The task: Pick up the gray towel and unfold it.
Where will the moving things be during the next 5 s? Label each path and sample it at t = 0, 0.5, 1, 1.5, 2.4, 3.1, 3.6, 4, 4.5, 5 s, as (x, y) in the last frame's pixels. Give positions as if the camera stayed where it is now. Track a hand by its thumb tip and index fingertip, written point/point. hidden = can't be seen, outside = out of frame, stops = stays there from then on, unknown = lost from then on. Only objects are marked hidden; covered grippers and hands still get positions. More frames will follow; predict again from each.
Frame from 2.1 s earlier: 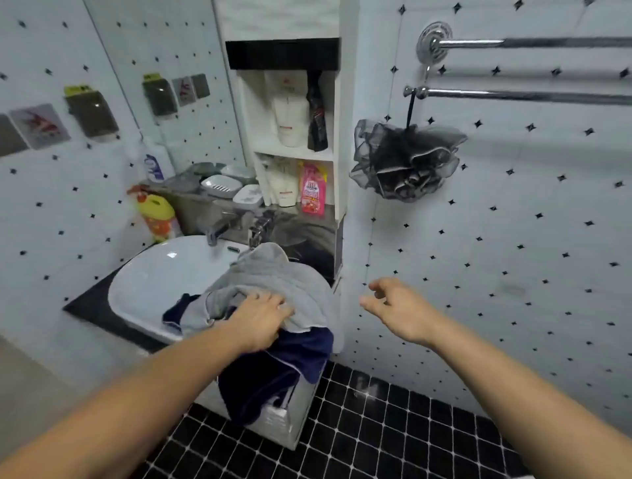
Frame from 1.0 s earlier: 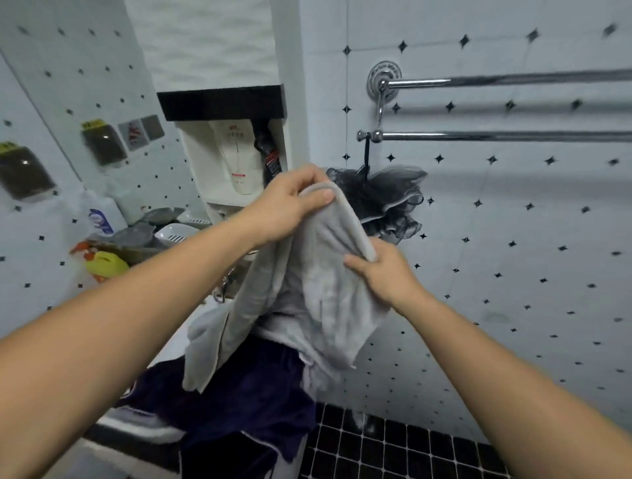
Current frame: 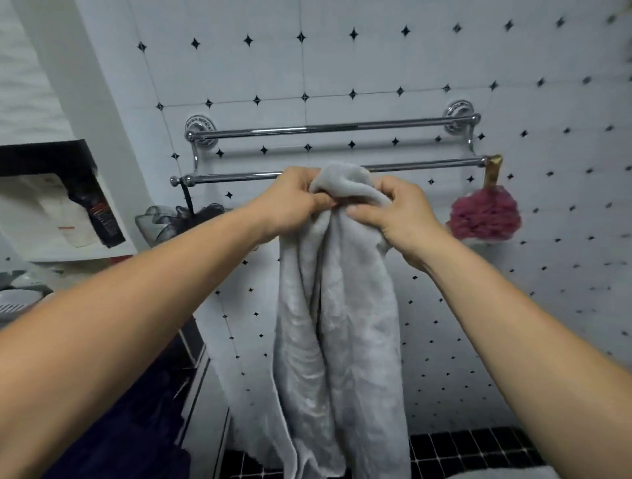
gray towel: (341, 326) (389, 313) (344, 317) (349, 290) (358, 333) (272, 342) (299, 346) (327, 342) (296, 341) (279, 330)
left hand: (332, 205)/(340, 203) (363, 342)/(363, 341) (358, 198)/(361, 189) (307, 314)/(317, 299) (319, 228)/(326, 241) (312, 239)/(313, 245) (309, 253)/(312, 264) (299, 249)/(304, 238) (292, 215)/(292, 204) (273, 197)/(272, 187)
right hand: (346, 211)/(359, 205) (370, 158)/(375, 155) (355, 236)/(356, 230) (393, 163)/(386, 151) (382, 229)/(386, 229) (298, 263)/(290, 267) (300, 257)/(314, 229) (326, 284)/(333, 275) (324, 418)/(312, 390) (299, 379)/(306, 386)

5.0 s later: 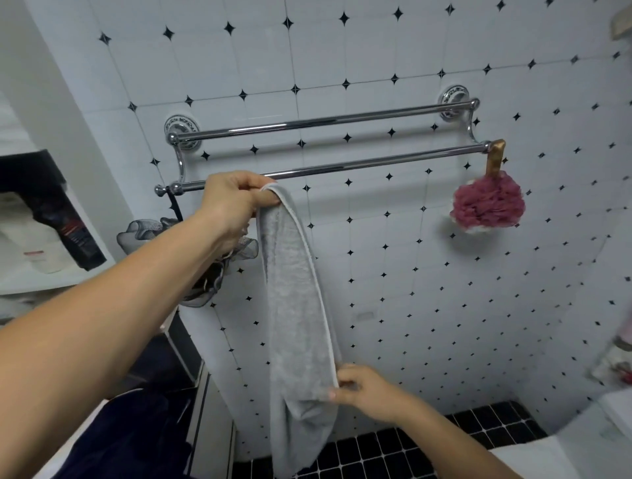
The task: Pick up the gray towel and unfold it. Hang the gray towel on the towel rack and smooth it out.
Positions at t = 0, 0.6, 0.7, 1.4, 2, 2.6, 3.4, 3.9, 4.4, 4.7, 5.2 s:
gray towel: (298, 346) (310, 341) (324, 337) (353, 410) (342, 404) (343, 406) (343, 378) (347, 339) (339, 272) (342, 222) (347, 184)
left hand: (278, 201)/(277, 191) (260, 247)/(261, 237) (270, 256)/(269, 245) (275, 325)/(283, 323) (268, 341)/(271, 345) (246, 324)/(248, 325) (242, 304)/(241, 308) (262, 251)/(269, 260) (262, 200)/(268, 206) (255, 156)/(259, 158) (263, 131)/(256, 118)
right hand: (322, 394)/(328, 400) (429, 327)/(450, 324) (446, 278)/(458, 287) (418, 325)/(439, 324) (402, 339)/(424, 337) (420, 291)/(432, 299) (414, 288)/(434, 294) (448, 245)/(446, 238) (411, 187)/(413, 190) (402, 136)/(405, 141) (427, 111)/(425, 102)

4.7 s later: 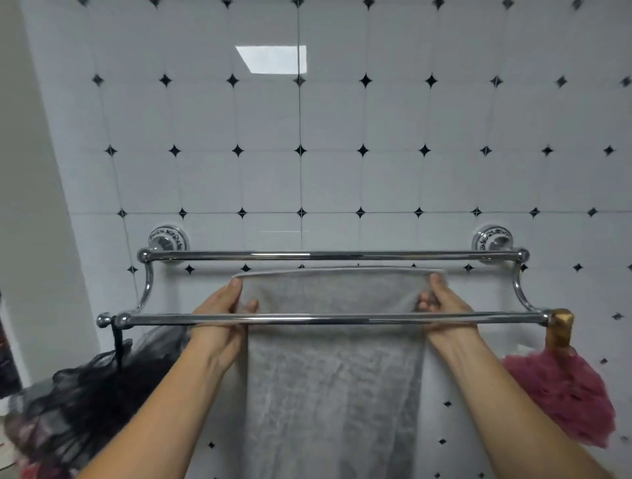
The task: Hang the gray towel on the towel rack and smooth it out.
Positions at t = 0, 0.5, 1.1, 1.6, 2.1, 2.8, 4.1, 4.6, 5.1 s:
gray towel: (336, 385) (344, 340) (339, 338) (339, 340) (341, 368) (341, 345) (336, 374) (323, 380) (338, 370)
left hand: (240, 280)/(243, 283) (250, 259)/(244, 243) (259, 249)/(235, 247) (254, 248)/(263, 268) (264, 337)/(269, 360) outside (267, 259)/(253, 266) (214, 245)/(208, 255) (225, 241)/(212, 249)
right hand: (426, 276)/(429, 282) (458, 255)/(456, 246) (443, 244)/(454, 246) (441, 257)/(431, 269) (436, 350)/(427, 357) outside (446, 270)/(456, 259) (435, 265)/(441, 269) (460, 265)/(481, 259)

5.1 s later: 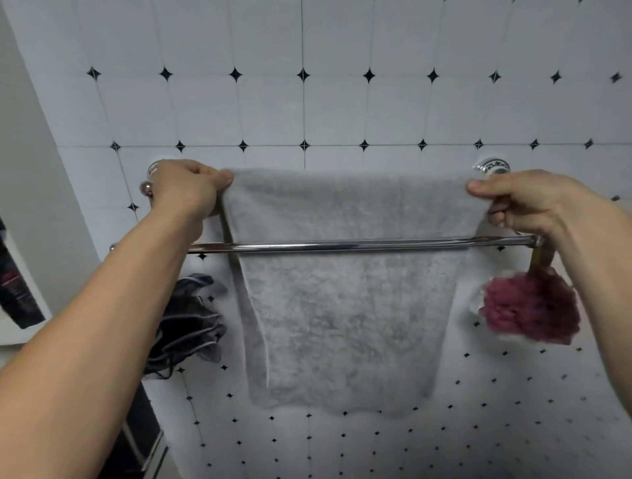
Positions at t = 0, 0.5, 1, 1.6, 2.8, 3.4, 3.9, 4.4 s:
gray towel: (346, 291) (338, 302) (338, 299) (352, 304) (344, 294) (340, 295) stops
left hand: (231, 173)/(219, 180) (221, 170)/(210, 183) (241, 173)/(229, 190) (246, 200)/(237, 208) (238, 191)/(219, 197) (245, 191)/(208, 164) (251, 185)/(250, 179) (261, 182)/(251, 179)
right hand: (462, 194)/(483, 187) (459, 193)/(467, 189) (451, 191)/(464, 196) (453, 180)/(469, 189) (443, 198)/(458, 193) (447, 198)/(463, 198) (444, 195)/(437, 181) (453, 198)/(437, 180)

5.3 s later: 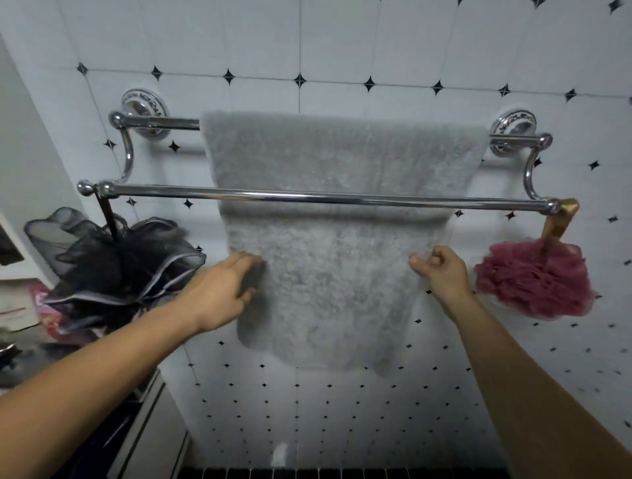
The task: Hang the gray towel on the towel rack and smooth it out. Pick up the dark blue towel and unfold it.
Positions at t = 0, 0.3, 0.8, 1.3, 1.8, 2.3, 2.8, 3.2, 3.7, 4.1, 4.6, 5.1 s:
gray towel: (334, 245) (322, 247) (308, 247) stops
dark blue towel: (74, 454) (74, 454) outside outside outside outside outside outside outside outside outside outside
left hand: (255, 287)/(261, 253) (211, 406)/(235, 365) outside outside outside outside outside (101, 469)/outside (271, 453)/(265, 416) (333, 351)/(342, 367) (328, 265)/(354, 278) (283, 324)/(301, 310)
right hand: (409, 261)/(429, 263) (357, 336)/(366, 338) outside outside outside outside outside (139, 337)/(133, 374) (371, 275)/(355, 284) (392, 267)/(399, 262) (339, 378)/(301, 280) (345, 218)/(346, 248)

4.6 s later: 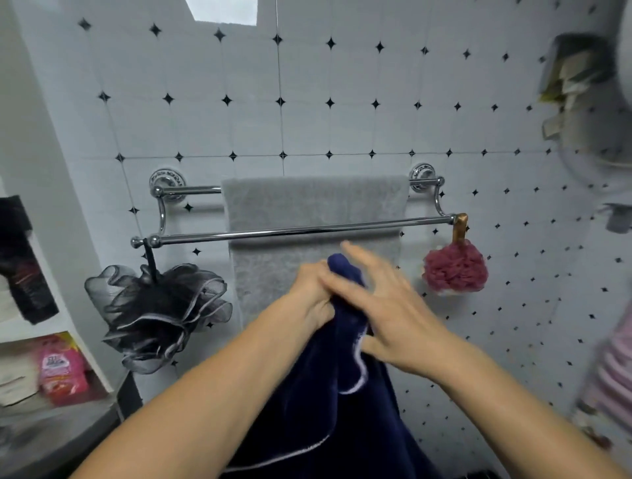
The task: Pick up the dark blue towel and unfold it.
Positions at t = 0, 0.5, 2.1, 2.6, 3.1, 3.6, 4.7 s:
dark blue towel: (331, 405) (306, 377) (378, 357) (351, 397) (300, 421) (311, 454) (296, 428)
left hand: (329, 269)/(349, 271) (318, 295)/(320, 294) (270, 378)/(280, 394) (308, 293)/(317, 298) (311, 307)/(310, 309) (309, 337)/(323, 342) (276, 297)/(286, 305)
right hand: (353, 331)/(323, 270) (337, 235)/(342, 251) (433, 242)/(435, 240) (348, 286)/(345, 273) (299, 327)/(300, 335) (304, 325)/(288, 312) (303, 367)/(293, 342)

